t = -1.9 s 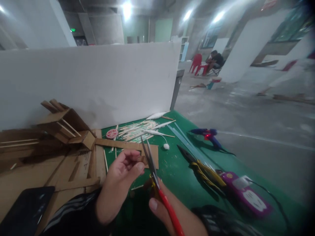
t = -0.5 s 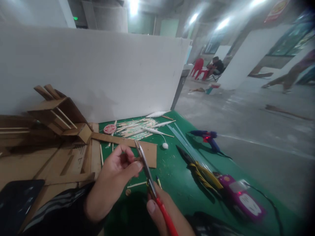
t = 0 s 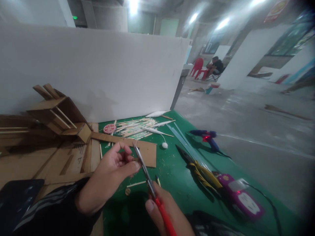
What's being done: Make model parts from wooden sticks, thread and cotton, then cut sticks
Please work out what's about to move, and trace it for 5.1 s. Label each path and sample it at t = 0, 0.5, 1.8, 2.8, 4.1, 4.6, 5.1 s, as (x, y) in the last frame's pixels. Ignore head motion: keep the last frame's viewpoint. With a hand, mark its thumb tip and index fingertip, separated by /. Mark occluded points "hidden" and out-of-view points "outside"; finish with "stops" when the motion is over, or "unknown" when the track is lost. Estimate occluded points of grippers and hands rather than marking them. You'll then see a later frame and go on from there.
scissors with red and yellow handles: (151, 184) (151, 186) (151, 187) (148, 191) (147, 191) (150, 192) (151, 190)
small brown cardboard disc: (136, 160) (137, 160) (138, 161) (131, 165) (128, 163) (132, 162) (135, 162)
left hand: (140, 161)/(131, 155) (141, 161)/(134, 159) (142, 161)/(137, 161) (136, 165)/(126, 154) (135, 167)/(124, 151) (135, 163)/(125, 152) (138, 161)/(127, 154)
right hand: (147, 200)/(145, 198) (146, 206)/(144, 202) (148, 203)/(141, 196) (143, 203)/(142, 206) (141, 203)/(143, 207) (146, 207)/(142, 203) (148, 209)/(143, 203)

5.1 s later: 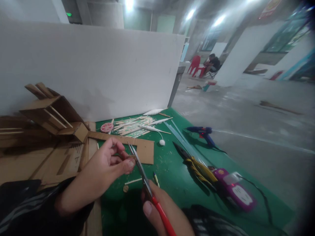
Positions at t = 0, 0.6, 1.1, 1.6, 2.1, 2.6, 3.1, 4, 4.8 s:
left hand: (133, 158)/(123, 151) (134, 159)/(126, 151) (134, 160)/(125, 150) (128, 160)/(120, 151) (134, 157)/(135, 170) (138, 162)/(138, 172) (134, 164)/(133, 173) (136, 164)/(134, 172) (136, 161)/(133, 165)
right hand: (144, 204)/(140, 199) (144, 198)/(141, 200) (145, 201)/(141, 201) (139, 200)/(142, 208) (141, 199)/(142, 201) (145, 202)/(143, 202) (142, 201)/(141, 202) (143, 204)/(139, 199) (144, 203)/(140, 199)

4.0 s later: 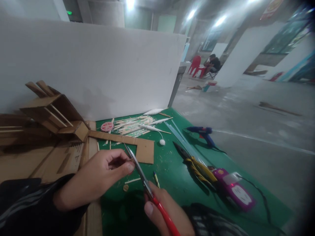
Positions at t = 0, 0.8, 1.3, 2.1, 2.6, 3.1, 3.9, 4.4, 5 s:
right hand: (144, 203)/(140, 198) (144, 202)/(141, 198) (144, 199)/(140, 196) (144, 201)/(142, 198) (145, 198)/(146, 201) (143, 203)/(143, 199) (142, 200)/(144, 202) (143, 204)/(141, 195) (145, 204)/(141, 196)

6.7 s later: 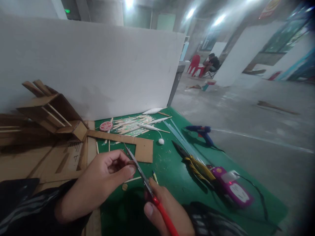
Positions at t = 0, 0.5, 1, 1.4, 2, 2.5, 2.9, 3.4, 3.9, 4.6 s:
scissors with red and yellow handles: (148, 186) (149, 185) (148, 186) (147, 185) (150, 179) (171, 164) (174, 161) (168, 164) (148, 185) (148, 185)
small brown cardboard disc: (133, 164) (133, 162) (132, 161) (130, 160) (130, 156) (147, 177) (156, 175) (149, 175) (137, 162) (135, 160)
left hand: (137, 165)/(134, 170) (136, 161)/(135, 165) (136, 161)/(133, 168) (135, 161)/(133, 165) (129, 154)/(130, 158) (146, 173)/(143, 179) (143, 168)/(146, 173) (149, 174)/(148, 175) (137, 161)/(135, 164) (137, 161)/(134, 163)
right hand: (143, 204)/(143, 199) (143, 199)/(146, 203) (143, 201)/(144, 199) (141, 199)/(144, 202) (146, 192)/(144, 198) (154, 180)/(150, 181) (157, 171)/(157, 176) (151, 176)/(151, 182) (145, 207)/(141, 194) (143, 208)/(143, 198)

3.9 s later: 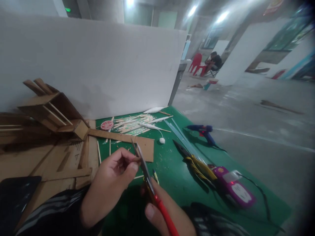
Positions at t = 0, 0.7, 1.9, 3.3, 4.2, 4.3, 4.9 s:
scissors with red and yellow handles: (149, 184) (149, 184) (149, 185) (167, 170) (161, 171) stops
small brown cardboard disc: (138, 161) (136, 159) (132, 161) (126, 218) stops
small brown cardboard disc: (126, 186) (126, 186) (126, 186) (126, 186) (128, 192) stops
left hand: (138, 160)/(136, 163) (138, 160)/(135, 162) (133, 162)/(131, 164) (130, 168)/(132, 165) (127, 182)/(128, 182) (128, 183)/(130, 181) (125, 155)/(126, 158)
right hand: (146, 206)/(142, 193) (144, 207)/(144, 197) (142, 199)/(141, 199) (160, 172)/(172, 186) (156, 176)/(170, 188) stops

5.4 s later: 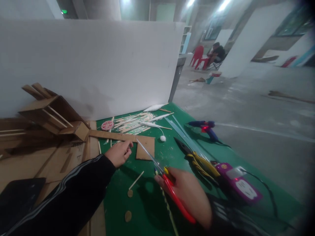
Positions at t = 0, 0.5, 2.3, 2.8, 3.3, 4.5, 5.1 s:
scissors with red and yellow handles: (160, 169) (161, 169) (161, 167) (172, 160) (170, 159) (183, 155) (173, 151)
left hand: (129, 151)/(132, 148) (135, 148)/(134, 145) (19, 122)/(24, 118) unknown
right hand: (156, 173)/(167, 185) (156, 173)/(168, 185) (157, 171)/(167, 182) (173, 167)/(176, 171) (172, 167)/(177, 166) (171, 168)/(180, 155) (176, 169)/(177, 158)

